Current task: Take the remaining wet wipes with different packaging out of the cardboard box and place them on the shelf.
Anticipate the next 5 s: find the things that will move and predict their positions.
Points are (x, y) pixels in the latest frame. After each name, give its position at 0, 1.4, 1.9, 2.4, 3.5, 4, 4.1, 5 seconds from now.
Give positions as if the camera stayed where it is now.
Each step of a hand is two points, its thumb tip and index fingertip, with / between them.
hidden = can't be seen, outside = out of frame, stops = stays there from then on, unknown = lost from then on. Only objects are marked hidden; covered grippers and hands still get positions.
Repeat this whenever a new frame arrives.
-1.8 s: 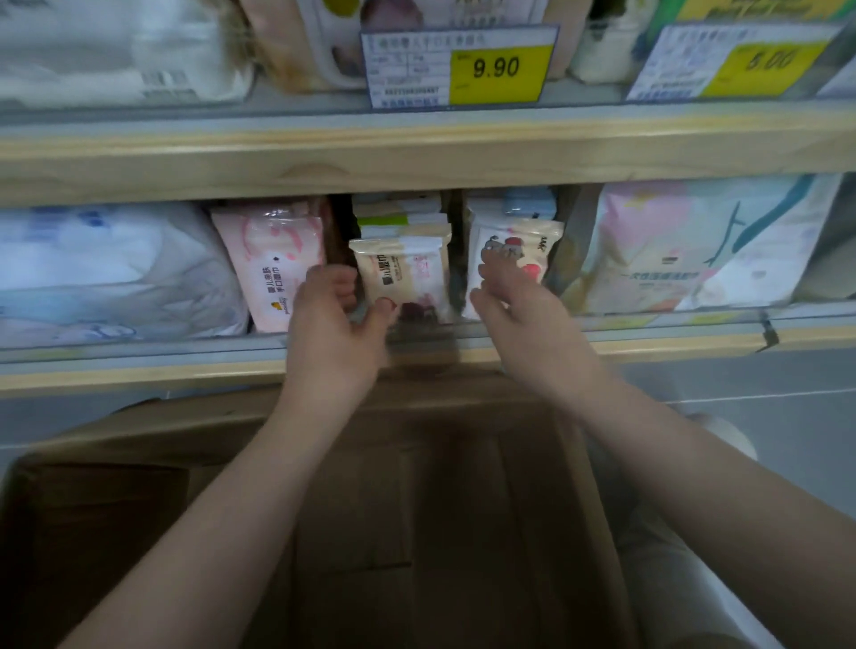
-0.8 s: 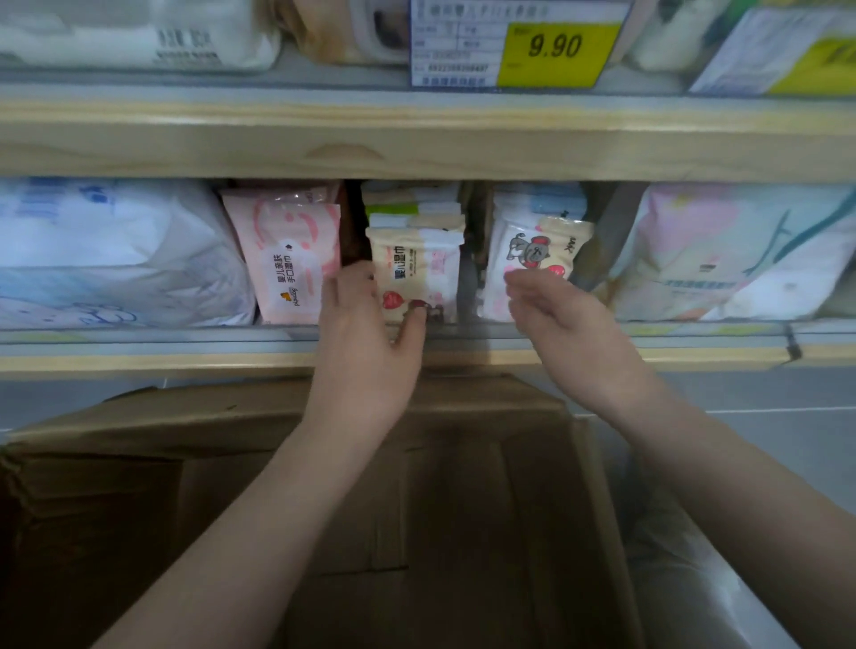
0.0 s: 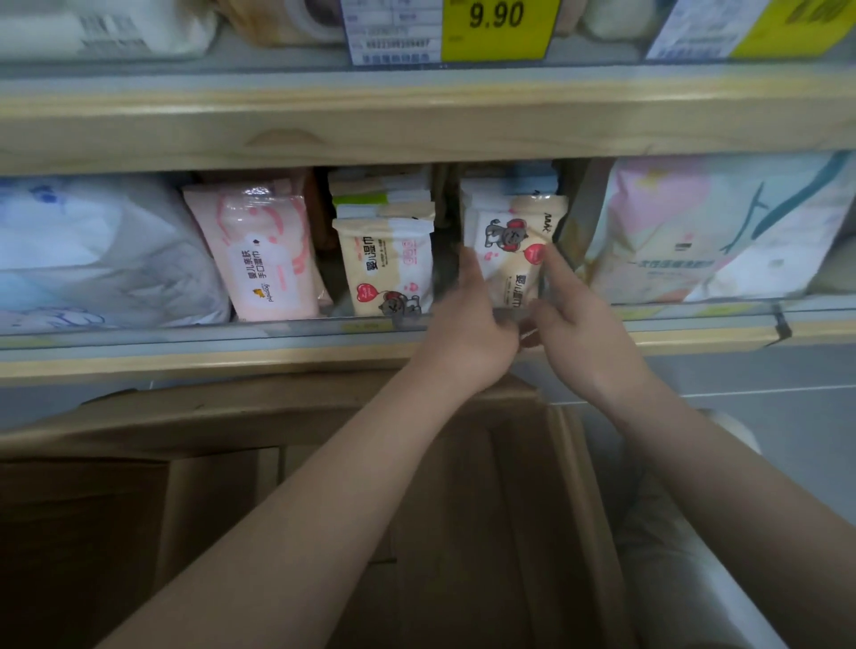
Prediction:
small pink wet wipes pack: (257, 252) (266, 239) (263, 237) (274, 266) stops
left hand: (516, 306)/(479, 233) (258, 335)/(256, 278) (253, 334)/(236, 258) (157, 291)/(151, 209) unknown
right hand: (535, 296)/(530, 237) (307, 257)/(301, 250) (285, 267)/(312, 199) (353, 284)/(331, 277) unknown

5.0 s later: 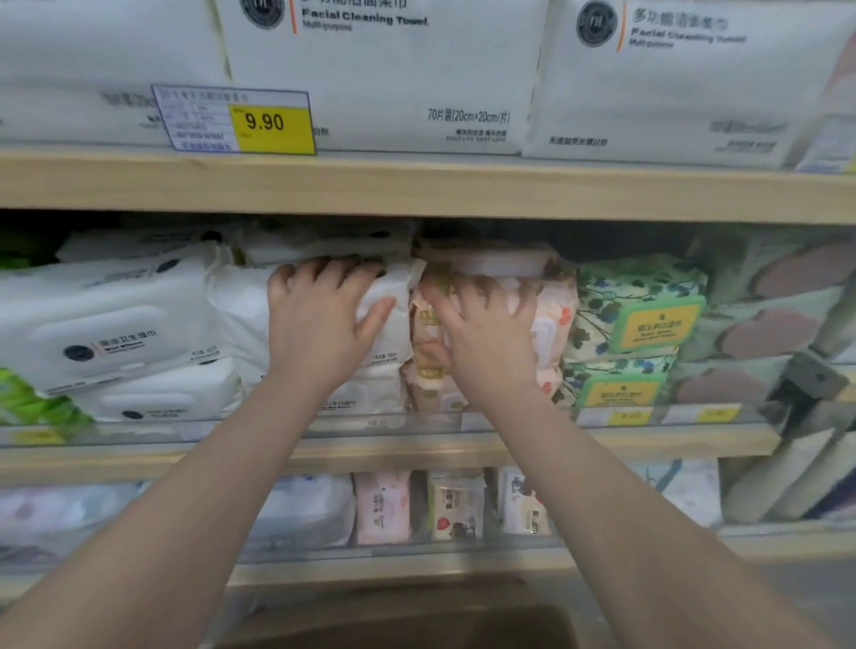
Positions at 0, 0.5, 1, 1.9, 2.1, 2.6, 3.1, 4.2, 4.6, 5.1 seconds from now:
peach baby wipes pack: (495, 325) (493, 322) (472, 321) (494, 317) (495, 325) stops
white lidded baby wipes pack: (318, 314) (296, 320) (296, 320) (329, 313) (325, 316) (353, 318) (343, 307) (321, 311) (312, 316) (306, 316)
white lidded wet wipes pack: (107, 325) (107, 325) (107, 325) (107, 325) (107, 325) (148, 321) (134, 318) (125, 316) (137, 312) (93, 308)
left hand: (386, 296)/(372, 275) (481, 297)/(461, 249) (552, 313)/(532, 286) (303, 353)/(290, 310) (239, 386)/(201, 320) (171, 337)/(162, 266) (183, 342)/(171, 270) (71, 384)/outside (112, 378)/outside (189, 345)/(89, 250)
right hand: (429, 340)/(434, 286) (530, 334)/(536, 258) (579, 294)/(596, 282) (408, 340)/(419, 287) (290, 339)/(304, 268) (238, 343)/(249, 283) (231, 325)/(239, 261) (164, 313)/(192, 231) (165, 302)/(193, 262) (261, 366)/(262, 277)

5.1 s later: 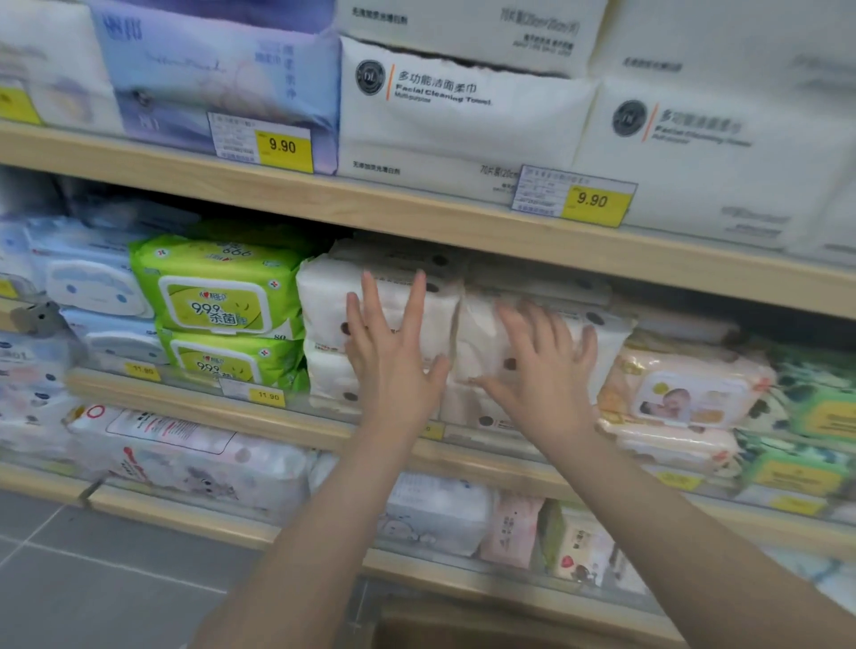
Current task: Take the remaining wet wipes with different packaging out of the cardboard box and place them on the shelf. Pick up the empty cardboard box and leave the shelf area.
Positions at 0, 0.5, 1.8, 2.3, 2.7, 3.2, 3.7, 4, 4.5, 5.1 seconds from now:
cardboard box: (488, 628) (488, 628) (488, 628) (488, 628) (488, 628) (488, 628) (488, 628) outside outside outside
left hand: (441, 353)/(411, 270) (437, 382)/(357, 337) (236, 328)/(175, 285) (322, 352)/(332, 279) (360, 347)/(348, 286) (508, 549)/(496, 460) outside outside outside/(290, 551) unknown
right hand: (482, 381)/(504, 309) (504, 377)/(519, 318) (262, 309)/(267, 247) (391, 343)/(403, 283) (418, 365)/(412, 287) (736, 551)/(724, 452) outside outside outside outside

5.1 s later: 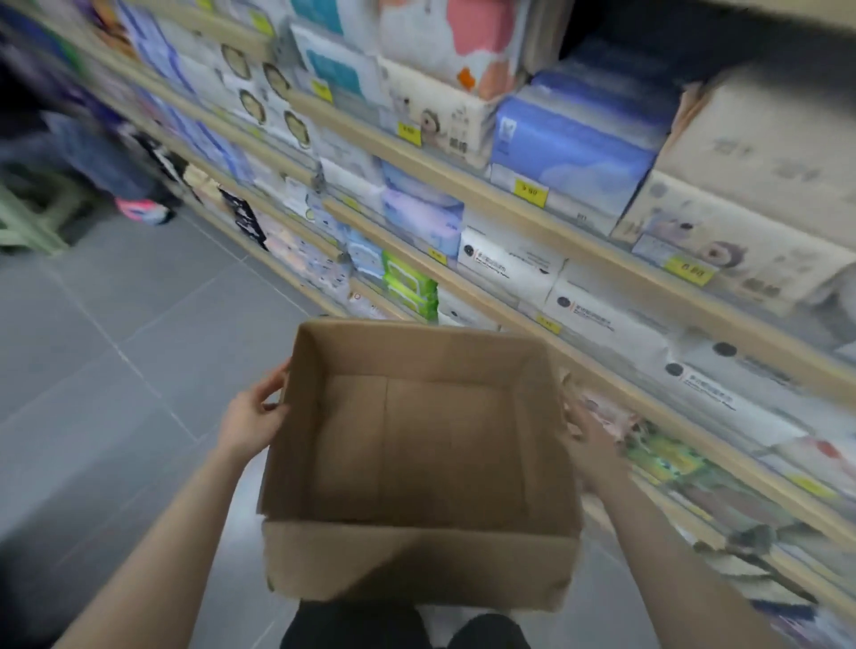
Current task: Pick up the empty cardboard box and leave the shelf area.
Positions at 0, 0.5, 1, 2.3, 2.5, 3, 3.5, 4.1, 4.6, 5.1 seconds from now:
cardboard box: (425, 462) (359, 395) (271, 427) (54, 368) (16, 350) outside outside outside outside outside
left hand: (293, 403)/(296, 356) (152, 413)/(131, 365) outside outside outside outside outside outside outside outside
right hand: (551, 426)/(557, 386) (439, 307)/(415, 265) (245, 292)/(216, 272) outside outside outside outside outside outside outside

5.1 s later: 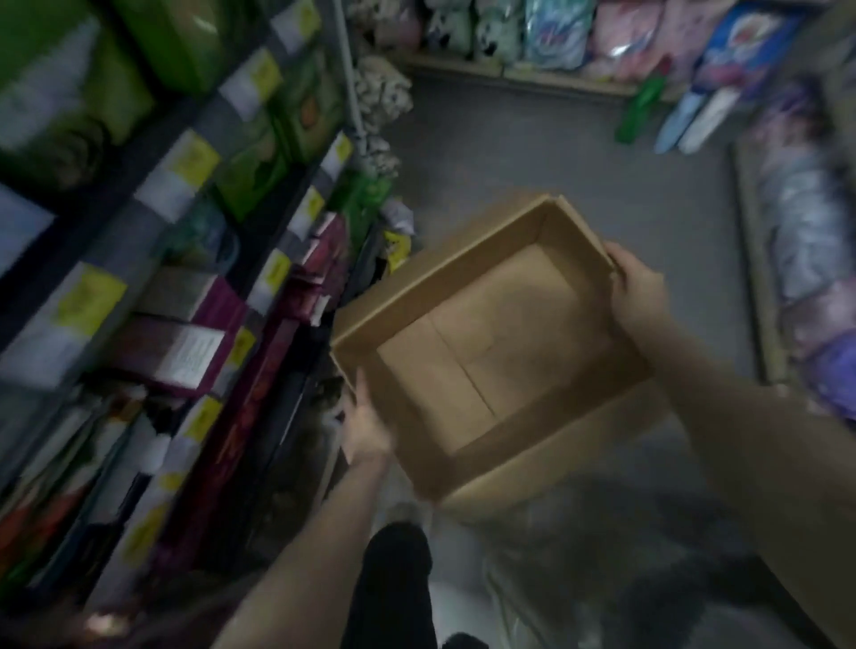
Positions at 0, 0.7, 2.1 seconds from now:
cardboard box: (498, 351) (630, 228) (676, 190)
left hand: (388, 426)/(358, 366) (516, 192)/(517, 145) (628, 170)/(636, 151)
right hand: (615, 273)/(607, 250) (759, 217)/(766, 190) (739, 203)/(742, 199)

